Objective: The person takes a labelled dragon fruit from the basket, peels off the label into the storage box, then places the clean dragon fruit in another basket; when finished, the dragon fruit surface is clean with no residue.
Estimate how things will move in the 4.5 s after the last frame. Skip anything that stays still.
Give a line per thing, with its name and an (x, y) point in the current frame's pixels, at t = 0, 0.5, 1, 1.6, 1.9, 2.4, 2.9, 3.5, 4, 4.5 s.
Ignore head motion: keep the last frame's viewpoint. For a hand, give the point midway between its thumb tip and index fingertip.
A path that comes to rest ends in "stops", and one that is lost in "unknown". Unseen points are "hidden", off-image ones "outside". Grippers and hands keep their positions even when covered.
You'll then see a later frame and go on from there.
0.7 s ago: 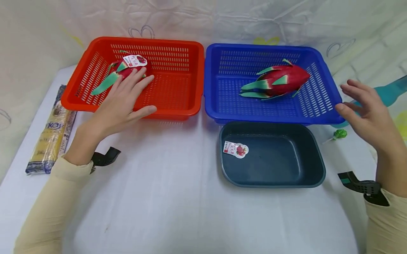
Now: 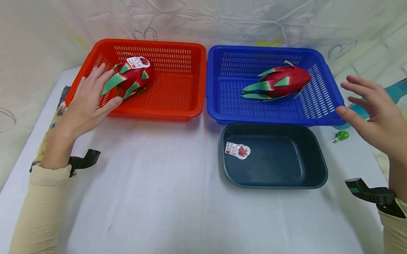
left hand: (122, 83) (108, 83) (94, 84) (91, 87) stops
right hand: (347, 94) (329, 94) (315, 88) (300, 83) (287, 82) (271, 81) (251, 76) (232, 73) (204, 55) (180, 35)

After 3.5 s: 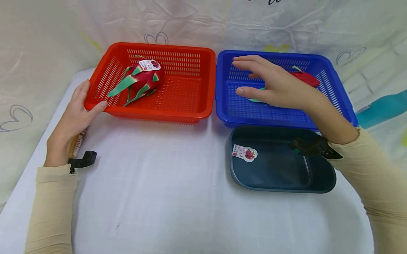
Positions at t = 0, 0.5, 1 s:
right hand: (241, 77) (215, 59) (192, 40)

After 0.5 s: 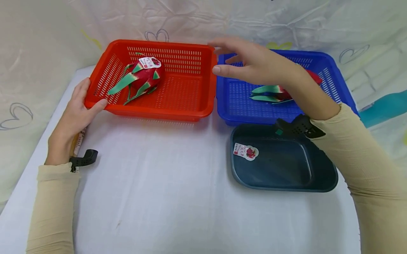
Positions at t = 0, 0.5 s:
right hand: (217, 56) (193, 36)

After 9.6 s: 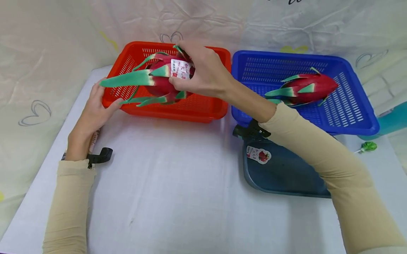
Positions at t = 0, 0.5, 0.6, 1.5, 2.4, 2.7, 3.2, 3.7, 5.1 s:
red dragon fruit: (167, 79) (186, 138) (189, 145) (192, 160) (193, 167) (194, 168) (194, 168) (196, 168) (198, 169)
white and red fruit label: (181, 69) (204, 129) (208, 138) (207, 156) (208, 167) stops
left hand: (121, 87) (120, 87) (119, 87) (119, 87) (119, 87) (120, 83) (185, 147) (192, 169) (203, 174)
right hand: (178, 64) (197, 125) (200, 134) (205, 151) (202, 163) (202, 166) (203, 168) (205, 166) (209, 166)

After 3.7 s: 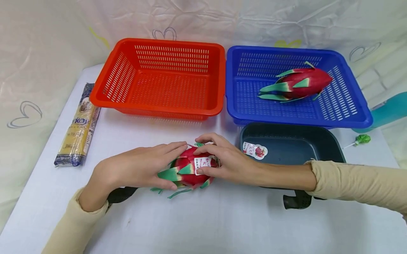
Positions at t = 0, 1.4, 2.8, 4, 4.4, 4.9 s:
white and red fruit label: (205, 164) (205, 167) (210, 167) (213, 167) (215, 166) (230, 166)
left hand: (188, 168) (200, 173) stops
right hand: (201, 165) (206, 164) (208, 161) (212, 162) (212, 160) (226, 160)

